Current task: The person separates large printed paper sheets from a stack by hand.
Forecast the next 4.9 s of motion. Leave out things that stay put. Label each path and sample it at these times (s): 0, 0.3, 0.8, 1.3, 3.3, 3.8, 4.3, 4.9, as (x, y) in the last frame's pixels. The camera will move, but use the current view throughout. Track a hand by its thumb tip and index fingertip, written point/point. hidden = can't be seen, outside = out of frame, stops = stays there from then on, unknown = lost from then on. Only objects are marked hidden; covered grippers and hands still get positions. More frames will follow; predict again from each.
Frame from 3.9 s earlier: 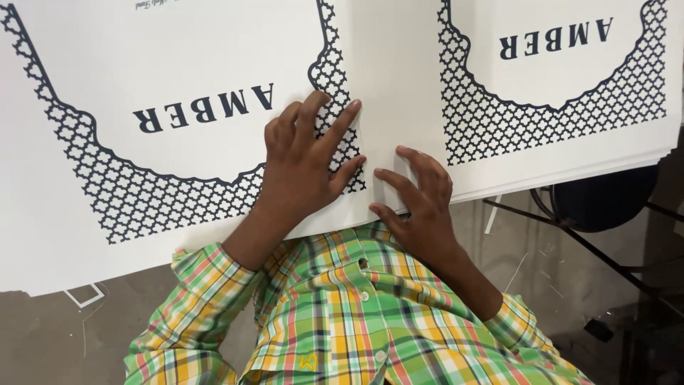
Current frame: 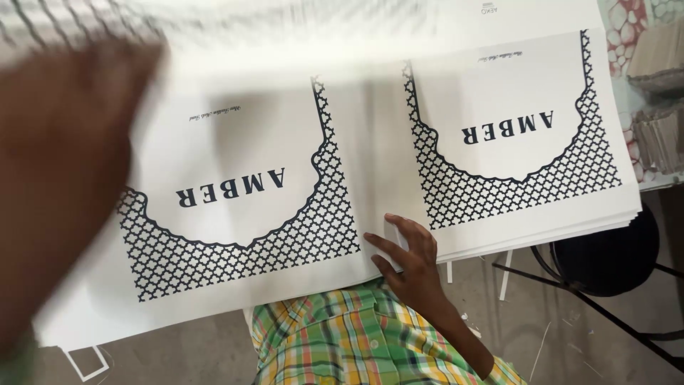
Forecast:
wide white AMBER printed sheet: (214, 37) (242, 154) (211, 157) (193, 167) (163, 174) stops
white AMBER printed sheet with flap: hidden hidden hidden hidden hidden hidden (548, 7) (518, 120)
left hand: (135, 150)/(167, 98) (246, 294)/(259, 257) (275, 275)/(254, 244) (272, 290)/(262, 255) (370, 120)/(350, 117) (364, 112)/(349, 124) (351, 106)/(347, 74) (342, 103)/(337, 71)
right hand: (377, 257)/(372, 232) (406, 224)/(408, 189) (364, 227)/(394, 181) (361, 225)/(384, 181) unknown

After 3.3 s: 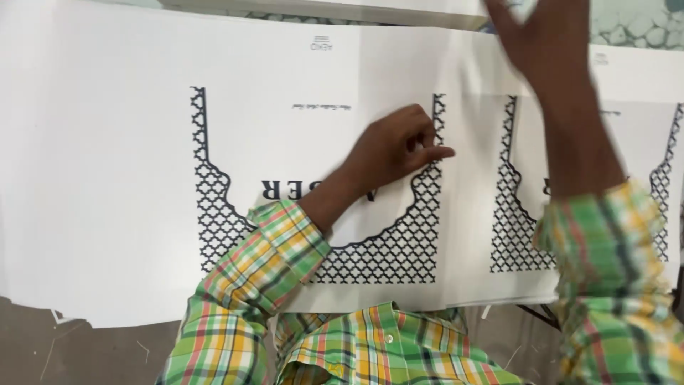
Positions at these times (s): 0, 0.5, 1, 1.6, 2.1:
white AMBER printed sheet with flap: hidden hidden (661, 78) (587, 178) (569, 172)
left hand: (447, 154)/(426, 145) (443, 144)/(421, 150) (430, 134)/(436, 103) (419, 127)/(424, 95) (425, 123)/(431, 84)

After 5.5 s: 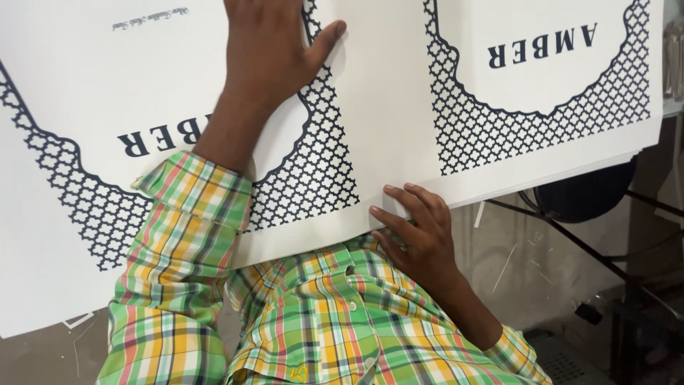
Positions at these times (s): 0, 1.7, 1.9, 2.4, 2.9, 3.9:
white AMBER printed sheet with flap: (508, 59) (527, 74) (526, 74) (566, 51) stops

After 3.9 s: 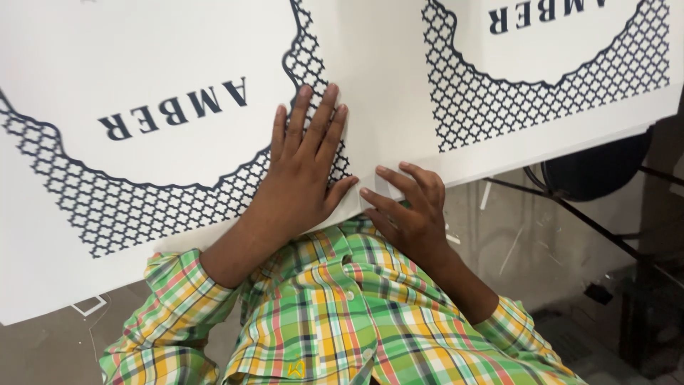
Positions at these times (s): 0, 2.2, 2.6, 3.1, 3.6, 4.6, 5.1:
wide white AMBER printed sheet: hidden outside (127, 98) (107, 128) (111, 102) (91, 114) (91, 114)
left hand: (356, 177)/(338, 107) outside (195, 265)/(184, 245) (203, 277)/(173, 248) (175, 189)/(134, 165) (338, 11)/outside (344, 17)/outside
right hand: (367, 211)/(365, 192) (385, 191)/(382, 181) (367, 144)/(390, 83) (336, 145)/(363, 80) (333, 146)/(350, 80) outside unknown

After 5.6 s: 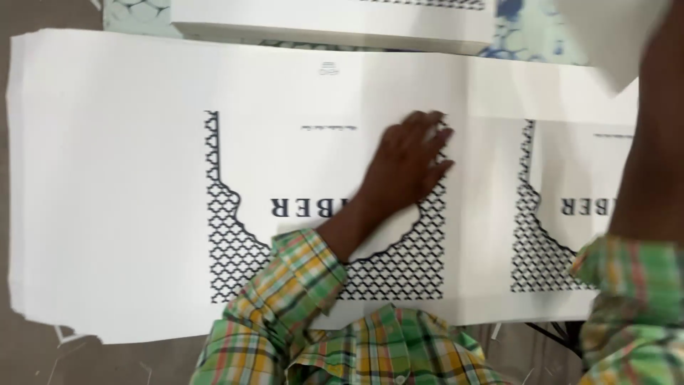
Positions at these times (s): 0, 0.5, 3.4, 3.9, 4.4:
white AMBER printed sheet with flap: (609, 37) (636, 199) (573, 219) (571, 219) (569, 208)
left hand: (448, 166)/(447, 133) (433, 170)/(444, 137) unknown
right hand: (677, 69)/outside (543, 279)/(546, 269) (436, 329)/(445, 305) stops

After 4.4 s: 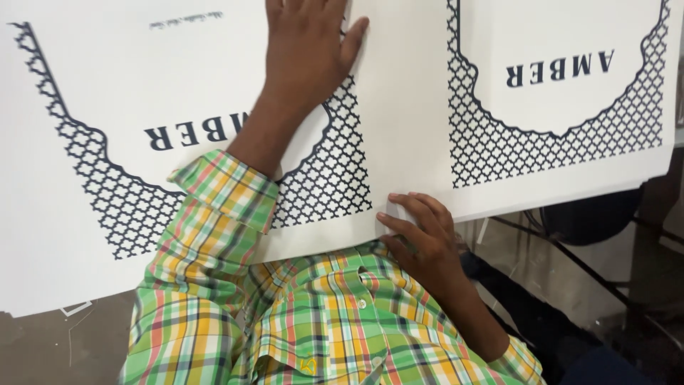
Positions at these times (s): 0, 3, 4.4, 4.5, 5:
white AMBER printed sheet with flap: (529, 70) (613, 62) stops
wide white AMBER printed sheet: hidden outside (119, 90) (115, 99) (116, 106)
right hand: (384, 240)/(382, 217) (379, 227)/(380, 205) (366, 174)/(391, 127) (367, 172)/(391, 125) (358, 157)/(377, 110)

